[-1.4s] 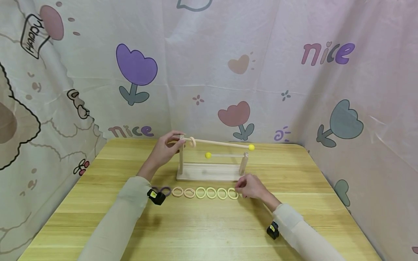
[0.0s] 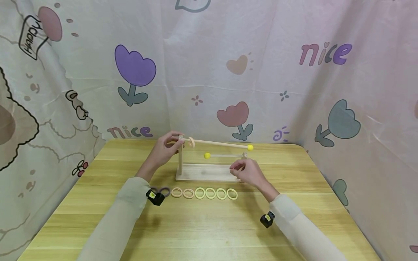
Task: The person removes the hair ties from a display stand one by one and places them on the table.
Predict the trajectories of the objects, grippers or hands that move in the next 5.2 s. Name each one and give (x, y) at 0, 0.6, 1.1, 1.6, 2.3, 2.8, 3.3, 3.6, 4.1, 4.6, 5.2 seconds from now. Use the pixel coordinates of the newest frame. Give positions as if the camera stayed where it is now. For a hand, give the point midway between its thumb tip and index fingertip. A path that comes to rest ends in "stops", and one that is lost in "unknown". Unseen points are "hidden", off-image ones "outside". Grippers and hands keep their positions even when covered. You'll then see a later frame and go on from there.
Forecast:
peach hair tie: (191, 143) (191, 143) (191, 143) (191, 143) (191, 143) (191, 143) (191, 143) (192, 143) (192, 143) (195, 143) (200, 144)
right hand: (227, 172) (216, 162) (208, 158) (202, 154) (196, 149) (192, 148) (190, 147) (189, 146) (188, 146) (193, 146) (198, 146)

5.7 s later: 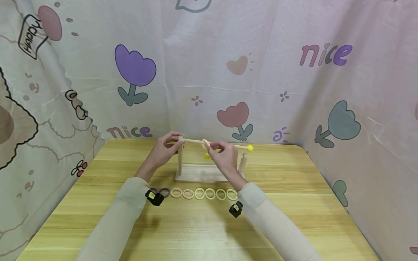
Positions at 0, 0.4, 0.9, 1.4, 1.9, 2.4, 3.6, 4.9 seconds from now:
peach hair tie: (206, 144) (213, 145) (222, 147) (230, 148) (236, 148) (242, 149) (252, 149) (259, 152)
right hand: (205, 147) (212, 148) (222, 148) (230, 149) (237, 150) (243, 151) (253, 149) (261, 153)

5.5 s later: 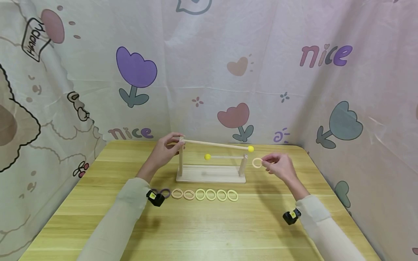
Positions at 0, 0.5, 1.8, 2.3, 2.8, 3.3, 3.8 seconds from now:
peach hair tie: (257, 163) (255, 171) (246, 188) (244, 192) (243, 194) (243, 194) hidden
right hand: (260, 163) (256, 170) (245, 187) (244, 191) (243, 193) (242, 194) unknown

